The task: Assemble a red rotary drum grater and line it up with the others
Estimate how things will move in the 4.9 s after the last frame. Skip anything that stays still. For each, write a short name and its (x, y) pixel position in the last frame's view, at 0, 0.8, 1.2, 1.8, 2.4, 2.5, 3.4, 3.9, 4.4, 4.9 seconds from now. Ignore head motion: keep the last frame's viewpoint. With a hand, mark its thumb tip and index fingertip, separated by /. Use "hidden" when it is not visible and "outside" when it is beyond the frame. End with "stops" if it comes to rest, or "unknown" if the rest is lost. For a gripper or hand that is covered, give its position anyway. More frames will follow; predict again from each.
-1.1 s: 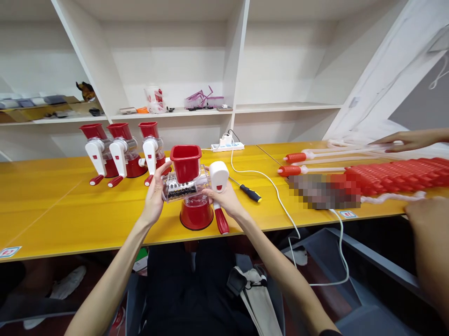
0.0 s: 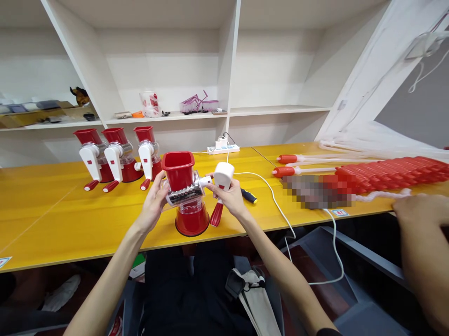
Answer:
white crank handle with red grip: (222, 187) (243, 175) (238, 180) (223, 186) (231, 184) (233, 182) (234, 185) (230, 188) (230, 191) (230, 194)
left hand: (168, 182)/(170, 169) (181, 188)/(184, 187) (174, 186)/(178, 185) (178, 189)/(182, 187) (181, 193)/(183, 188) (181, 193)/(182, 185) stops
right hand: (206, 186)/(208, 182) (247, 159)/(246, 167) (229, 173)/(227, 174) (205, 186)/(215, 191) (228, 172)/(225, 174) (231, 170)/(227, 174) (238, 173)/(224, 186) (231, 178)/(222, 190) (233, 184)/(222, 195) (232, 189)/(222, 199)

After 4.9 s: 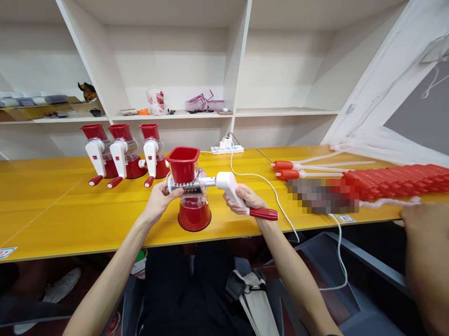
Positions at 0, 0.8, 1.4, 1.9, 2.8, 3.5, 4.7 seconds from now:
white crank handle with red grip: (235, 194) (228, 195) (229, 196) (229, 196) (235, 193) (225, 200) (224, 202)
right hand: (238, 189)/(227, 199) (230, 190)/(221, 202) (231, 191)/(222, 203) (232, 192)/(222, 203) (240, 186)/(228, 198) (227, 195)/(219, 206) (225, 198)/(218, 208)

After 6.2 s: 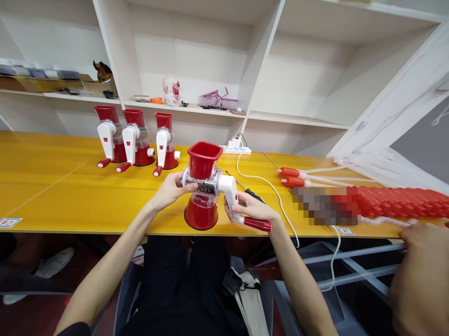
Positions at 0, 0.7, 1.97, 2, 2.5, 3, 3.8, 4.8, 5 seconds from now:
white crank handle with red grip: (234, 201) (228, 195) (233, 158) (233, 160) (229, 192) (229, 196) (235, 178) (233, 154) (232, 171)
left hand: (201, 189)/(196, 183) (198, 177)/(193, 169) (209, 207)/(196, 188) (209, 207)/(196, 188) (209, 205)/(196, 188) (208, 206)/(196, 187) (208, 207)/(198, 189) stops
right hand: (231, 207)/(227, 205) (235, 223)/(241, 224) (244, 143)/(250, 147) (243, 149)/(248, 152) (234, 214)/(239, 216) (239, 221)/(244, 226) (253, 178)/(251, 183) (247, 134)/(249, 137) (240, 166)/(242, 167)

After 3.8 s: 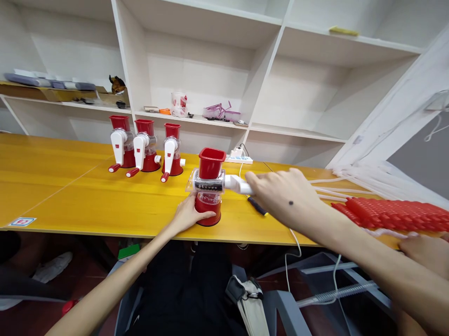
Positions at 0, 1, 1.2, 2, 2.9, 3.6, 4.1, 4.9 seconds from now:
red rotary drum grater body: (209, 187) (209, 186) (209, 188) (206, 182) (216, 176) (210, 177) (212, 177) (218, 173)
white crank handle with red grip: (241, 186) (238, 163) (236, 179) (230, 200) (204, 194) (189, 175) (189, 178) (195, 182)
left hand: (213, 213)/(203, 195) (213, 213)/(204, 196) (213, 213)/(205, 196) (206, 206)/(204, 190) (205, 199)/(203, 192) (201, 199)/(198, 189) (202, 204)/(200, 184) (219, 204)/(214, 185)
right hand: (258, 186)/(256, 190) (251, 145)/(252, 148) (244, 175)/(246, 176) (231, 205)/(230, 205) (214, 199)/(223, 197) (212, 211)/(213, 208) (203, 205)/(210, 197) (218, 198)/(220, 200)

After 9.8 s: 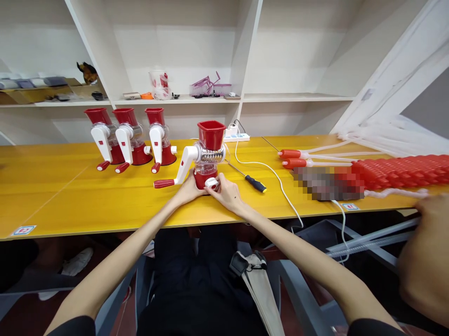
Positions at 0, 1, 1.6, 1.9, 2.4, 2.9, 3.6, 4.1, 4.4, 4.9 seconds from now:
right hand: (206, 186)/(214, 184) (207, 183)/(215, 185) (209, 181)/(215, 188) (210, 180)/(214, 188) (210, 181)/(214, 189) (210, 180)/(214, 191) (211, 178)/(214, 193) (212, 177)/(215, 195) (211, 177)/(215, 194) (210, 177)/(213, 191)

